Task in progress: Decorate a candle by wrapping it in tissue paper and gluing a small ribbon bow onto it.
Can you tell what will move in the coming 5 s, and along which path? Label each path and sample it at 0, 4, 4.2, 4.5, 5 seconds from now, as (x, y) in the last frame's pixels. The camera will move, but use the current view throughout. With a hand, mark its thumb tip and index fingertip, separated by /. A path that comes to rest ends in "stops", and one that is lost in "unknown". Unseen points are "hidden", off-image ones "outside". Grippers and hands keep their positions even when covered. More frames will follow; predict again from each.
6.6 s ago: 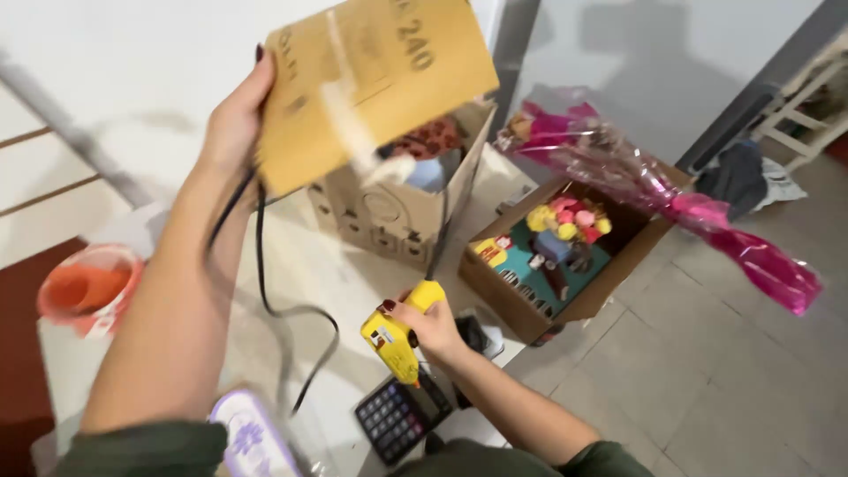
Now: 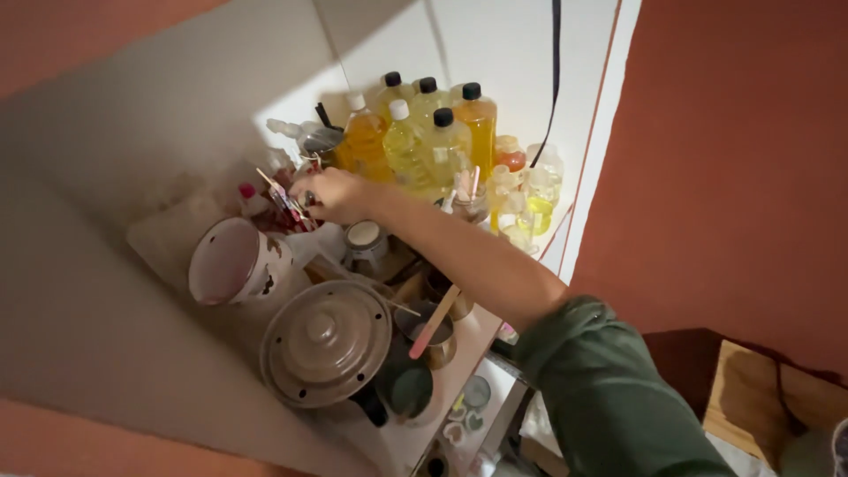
yellow hot glue gun: hidden hidden (305, 359) (389, 433) outside
right hand: (311, 211)/(295, 194) (311, 314)/(305, 299) (303, 372)/(311, 340) (371, 446)/(381, 436) outside

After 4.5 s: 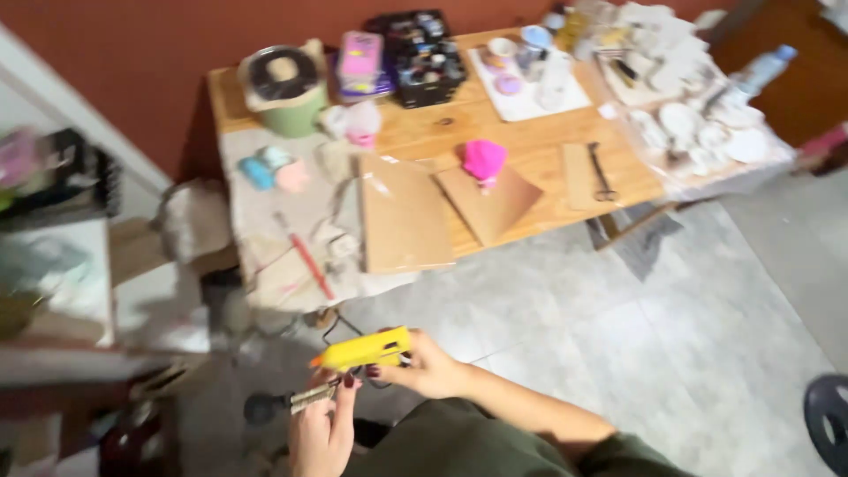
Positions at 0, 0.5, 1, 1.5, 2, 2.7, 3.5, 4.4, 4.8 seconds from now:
yellow hot glue gun: (364, 350) (604, 322) (727, 331) outside outside outside outside outside outside
left hand: (352, 385)/(346, 367) (519, 349)/(518, 302) (657, 336)/(670, 318) (766, 302)/(775, 306) (826, 255)/(833, 258) outside outside outside outside
right hand: (375, 375)/(368, 361) (600, 344)/(576, 323) (711, 349)/(690, 343) (839, 334)/(833, 320) outside outside outside unknown

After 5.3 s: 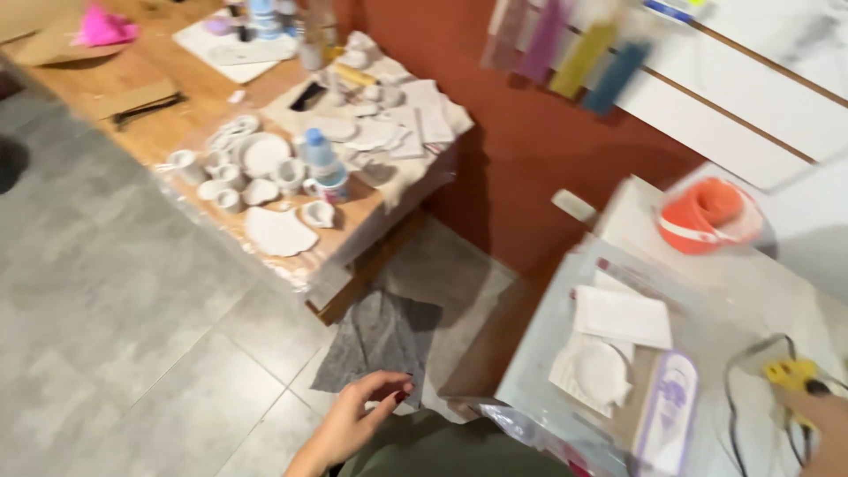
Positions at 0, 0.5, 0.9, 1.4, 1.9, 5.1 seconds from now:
left hand: (396, 396)/(407, 378) (202, 402)/(212, 383) (144, 390)/(150, 378) (37, 243)/(36, 247) outside outside

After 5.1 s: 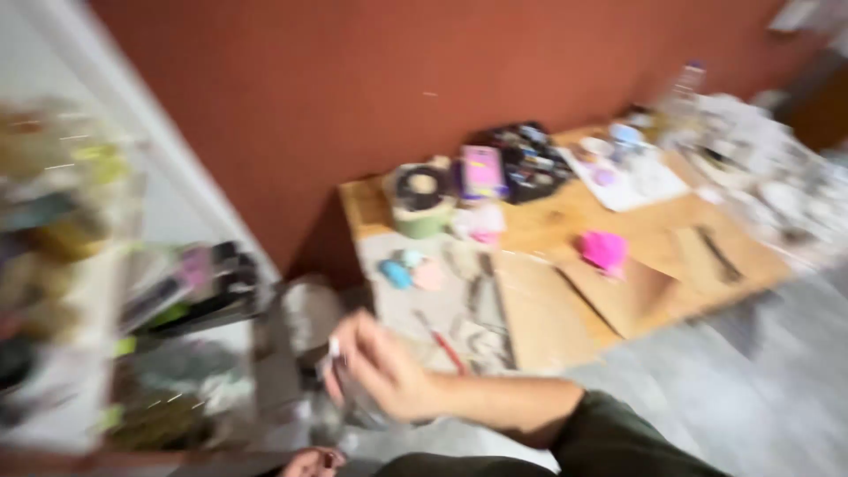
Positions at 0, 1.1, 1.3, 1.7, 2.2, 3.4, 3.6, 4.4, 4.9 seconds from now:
small clear glue bottle: (337, 355) (665, 374) (686, 344) (726, 328) (731, 333) (612, 378) stops
candle wrapped in pink tissue paper: (603, 250) (603, 250) (603, 250) (603, 250) (603, 250) (538, 306) (539, 306) (534, 322) (550, 325)
small white ribbon bow: (576, 313) (576, 313) (576, 313) (576, 313) (576, 313) (543, 342) (541, 344) (546, 365) (554, 377)
left hand: (340, 467)/(344, 458) (600, 363)/(591, 370) (598, 321)/(604, 330) (577, 321)/(572, 324) (602, 328)/(585, 328) (547, 353)/(531, 360) (548, 351)/(535, 355) (537, 373)/(536, 373) (551, 378)/(543, 374)
right hand: (349, 359)/(343, 361) (649, 404)/(654, 387) (662, 363)/(666, 350) (707, 346)/(700, 341) (716, 348)/(704, 342) (603, 386)/(599, 376) (609, 391)/(602, 381) (608, 400)/(597, 388) (612, 402)/(604, 390)

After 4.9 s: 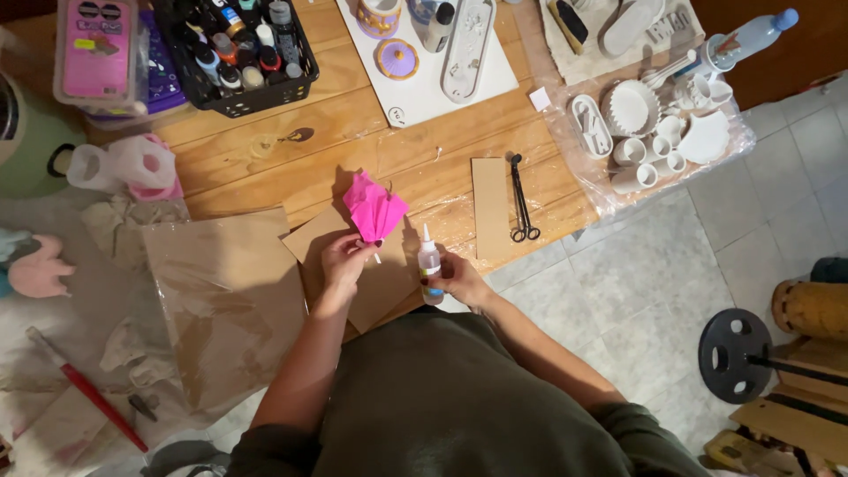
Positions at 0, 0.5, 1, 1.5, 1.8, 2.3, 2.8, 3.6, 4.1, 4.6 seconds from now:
small clear glue bottle: (429, 266) (461, 256) (454, 231) (508, 211) (504, 220) (485, 240) (489, 205) (458, 198) stops
candle wrapped in pink tissue paper: (374, 208) (391, 202) (429, 205) (497, 181) (494, 190) (480, 215) (378, 190) (383, 209) (368, 237) (333, 251)
small white ribbon bow: (375, 253) (389, 256) (410, 274) (396, 254) (391, 199) (418, 185) (442, 173) stops
left hand: (377, 244)/(370, 236) (385, 252)/(384, 234) (411, 263)/(411, 238) (400, 259)/(402, 245) (392, 206)/(390, 185) (429, 268)/(428, 246) (366, 240)/(368, 219) (387, 248)/(387, 225) (373, 266)/(376, 236) (380, 257)/(371, 212)
right hand: (428, 282)/(428, 263) (442, 264)/(445, 246) (429, 248)/(425, 214) (465, 237)/(471, 188) (463, 249)/(470, 198) (443, 261)/(454, 216) (467, 207)/(482, 191) (424, 243)/(421, 225) (415, 239)/(390, 230) (398, 252)/(389, 240)

